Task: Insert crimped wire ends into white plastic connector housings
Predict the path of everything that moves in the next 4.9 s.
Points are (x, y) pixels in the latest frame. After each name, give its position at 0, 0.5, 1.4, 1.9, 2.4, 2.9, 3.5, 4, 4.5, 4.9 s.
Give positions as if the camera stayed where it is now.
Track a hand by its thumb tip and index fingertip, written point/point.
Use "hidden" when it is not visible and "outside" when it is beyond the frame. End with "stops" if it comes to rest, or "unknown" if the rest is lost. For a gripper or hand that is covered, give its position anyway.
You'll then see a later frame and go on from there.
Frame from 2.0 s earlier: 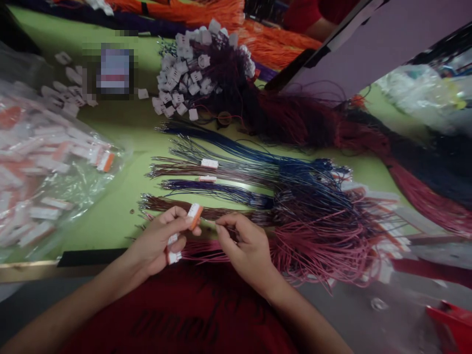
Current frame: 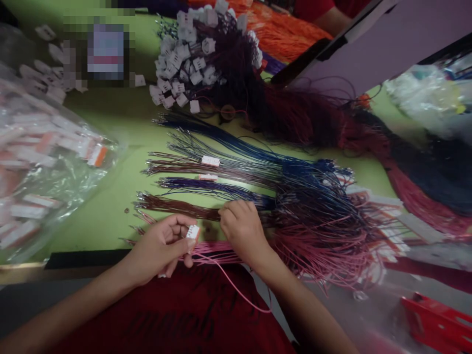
white and orange connector housing: (192, 235) (201, 244) (194, 217) (196, 217) (196, 219) (198, 217) (198, 225) (197, 224) (189, 223) (193, 210)
pink crimped wire: (237, 291) (240, 302) (243, 274) (242, 272) (244, 274) (242, 272) (245, 285) (245, 283) (241, 282) (246, 269)
brown crimped wire: (220, 211) (207, 257) (208, 210) (206, 211) (205, 214) (207, 212) (207, 219) (207, 218) (213, 223) hidden
purple crimped wire: hidden hidden hidden hidden hidden hidden hidden hidden (242, 198) (207, 210)
left hand: (200, 239)/(193, 228) (207, 250)/(206, 240) (197, 216)/(194, 205) (198, 216)/(197, 206) (203, 217)/(200, 210) (204, 218)/(201, 209) (204, 226)/(203, 215) (203, 225)/(201, 214) (198, 221)/(192, 213) (200, 209)/(196, 201)
right hand: (224, 214)/(220, 218) (212, 261)/(204, 272) (215, 212)/(212, 214) (209, 214)/(209, 218) (210, 219)/(210, 227) (211, 215)/(208, 217) (211, 222)/(207, 224) (211, 223)/(208, 228) (247, 202)/(243, 204) (209, 210)/(206, 217)

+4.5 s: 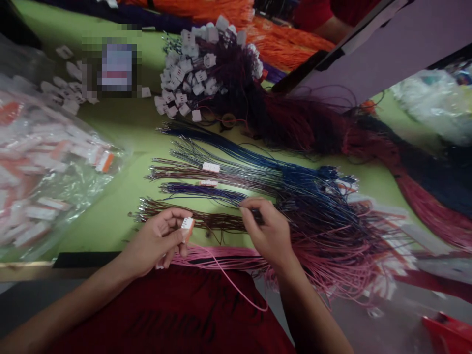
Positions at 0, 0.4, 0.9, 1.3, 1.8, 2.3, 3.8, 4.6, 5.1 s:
white and orange connector housing: (187, 228) (192, 215) (190, 211) (192, 213) (193, 212) (194, 214) (192, 196) (194, 199) (195, 200)
white and orange connector housing: hidden hidden (166, 241) (168, 243) (167, 244) hidden (171, 225) (172, 228) (174, 232)
pink crimped wire: (236, 288) (241, 276) (236, 264) (235, 267) (231, 269) (237, 273) (242, 248) (242, 254) (245, 257)
purple crimped wire: (239, 205) (205, 216) (204, 208) (204, 209) (200, 211) (202, 211) hidden hidden hidden
left hand: (195, 227)/(191, 218) (197, 214)/(195, 207) (194, 210)/(192, 204) (196, 211)/(194, 205) (198, 212)/(195, 205) (200, 213)/(196, 206) (194, 193)/(195, 188) (196, 198)/(196, 189) (200, 200)/(198, 192)
right hand: (244, 208)/(240, 211) (206, 216)/(203, 222) (213, 210)/(208, 215) (211, 211)/(207, 218) (206, 212)/(204, 219) (208, 213)/(204, 218) (214, 200)/(207, 204) (214, 200)/(209, 208) (206, 196)/(201, 206)

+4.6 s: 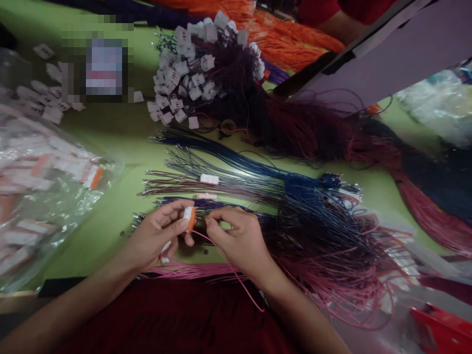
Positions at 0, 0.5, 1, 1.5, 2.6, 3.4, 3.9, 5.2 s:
white and orange connector housing: (190, 218) (190, 219) (188, 219) (185, 216) (185, 213) (187, 214) (184, 211) (184, 210)
pink crimped wire: (242, 283) (245, 288) (239, 288) (237, 276) (242, 278) (236, 287) (233, 269) (247, 292)
gray crimped wire: hidden hidden hidden (227, 185) (201, 211) (196, 215) hidden hidden
right hand: (211, 220)/(206, 229) (202, 215)/(198, 227) (201, 218)/(199, 226) (228, 186)/(222, 191) (211, 212)/(204, 215) (201, 215)/(197, 224) (214, 188)/(209, 194) (185, 230)/(177, 237)

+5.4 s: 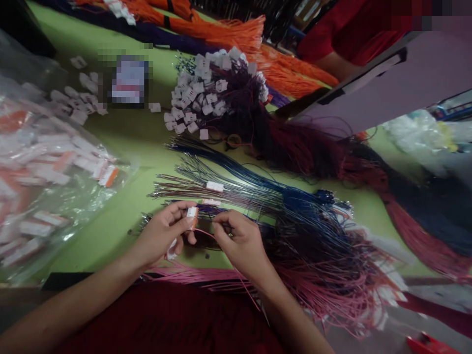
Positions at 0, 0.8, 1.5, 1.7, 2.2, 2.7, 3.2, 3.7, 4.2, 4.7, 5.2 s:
white and orange connector housing: (192, 216) (195, 220) (195, 222) (196, 223) (225, 250) (391, 265) hidden hidden hidden hidden hidden
white and orange connector housing: (172, 250) (172, 253) (171, 253) (173, 254) (174, 268) (165, 259) (156, 250) (164, 240) (188, 255) (179, 261) (190, 260)
pink crimped wire: (246, 287) (245, 300) (237, 300) (236, 303) (267, 330) hidden hidden hidden hidden hidden hidden
pink crimped wire: hidden hidden hidden hidden hidden hidden hidden (263, 282) (249, 342) (207, 260) (204, 273)
left hand: (197, 216)/(194, 207) (200, 220)/(198, 209) (200, 222)/(198, 212) (202, 222)/(199, 213) (204, 239)/(199, 217) unknown
right hand: (217, 222)/(212, 224) (215, 228)/(211, 237) (206, 229)/(201, 237) (205, 229)/(200, 238) (271, 258)/(267, 238) (383, 259)/(389, 256) (252, 287)/(246, 288) (262, 287)/(252, 280) outside (215, 262)/(210, 264) (215, 274)/(210, 282)

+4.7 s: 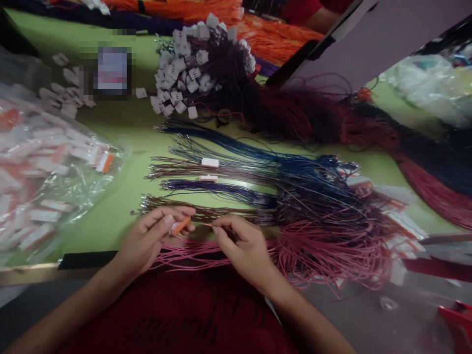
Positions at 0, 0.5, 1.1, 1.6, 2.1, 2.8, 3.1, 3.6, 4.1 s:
white and orange connector housing: (180, 226) (192, 228) (193, 226) (193, 228) (185, 227) (189, 255) (197, 247) (185, 222) (186, 220)
pink crimped wire: (209, 226) (207, 237) (203, 240) (200, 241) (194, 263) (209, 299) (214, 302) (206, 249) (206, 247)
brown crimped wire: hidden hidden hidden hidden (224, 213) (239, 219) (193, 258) (201, 215) (204, 214)
left hand: (179, 217)/(183, 217) (196, 227)/(192, 213) (197, 226)/(193, 215) (200, 228)/(194, 220) (190, 225)/(184, 217) (194, 254)/(193, 249) (200, 250)/(201, 240) (188, 219)/(188, 208) (189, 217)/(189, 207)
right hand: (217, 227)/(212, 229) (217, 236)/(214, 244) (211, 241)/(207, 250) (204, 243)/(198, 252) (225, 219)/(221, 220) (250, 223)/(244, 224) (204, 257)/(199, 262) (210, 216)/(206, 219) (212, 213)/(209, 221)

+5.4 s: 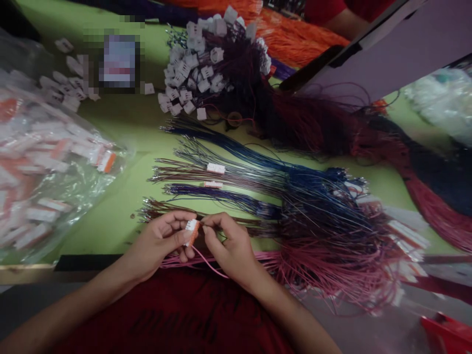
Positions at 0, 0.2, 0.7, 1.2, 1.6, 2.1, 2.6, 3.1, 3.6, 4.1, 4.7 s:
white and orange connector housing: (192, 232) (194, 234) (194, 233) (196, 238) (195, 237) (195, 237) (187, 227) (195, 224) (188, 209) (191, 212) (192, 212)
pink crimped wire: (212, 267) (213, 270) (214, 269) (215, 277) (217, 281) (217, 283) (212, 260) (208, 246) (203, 233) (208, 241) (211, 242)
brown crimped wire: (201, 225) (203, 228) (204, 227) (205, 231) (206, 232) (204, 232) (208, 233) hidden hidden hidden hidden
purple crimped wire: hidden hidden hidden hidden hidden hidden (219, 202) (173, 263) (202, 208) stops
left hand: (196, 231)/(195, 218) (196, 235)/(196, 222) (198, 233)/(197, 220) (198, 239)/(198, 226) (197, 240)/(198, 226) (196, 239)/(197, 226) (194, 229)/(190, 217) (199, 224)/(196, 206) (192, 208)/(191, 200) (194, 210)/(194, 201) (195, 213)/(194, 203)
right hand: (208, 227)/(204, 228) (209, 230)/(205, 229) (210, 227)/(209, 231) (211, 233)/(208, 235) (211, 233)/(209, 237) (208, 232)/(207, 238) (219, 209)/(216, 213) (195, 248)/(186, 253) (210, 211)/(205, 216) (209, 210)/(205, 219) (206, 210)/(204, 217)

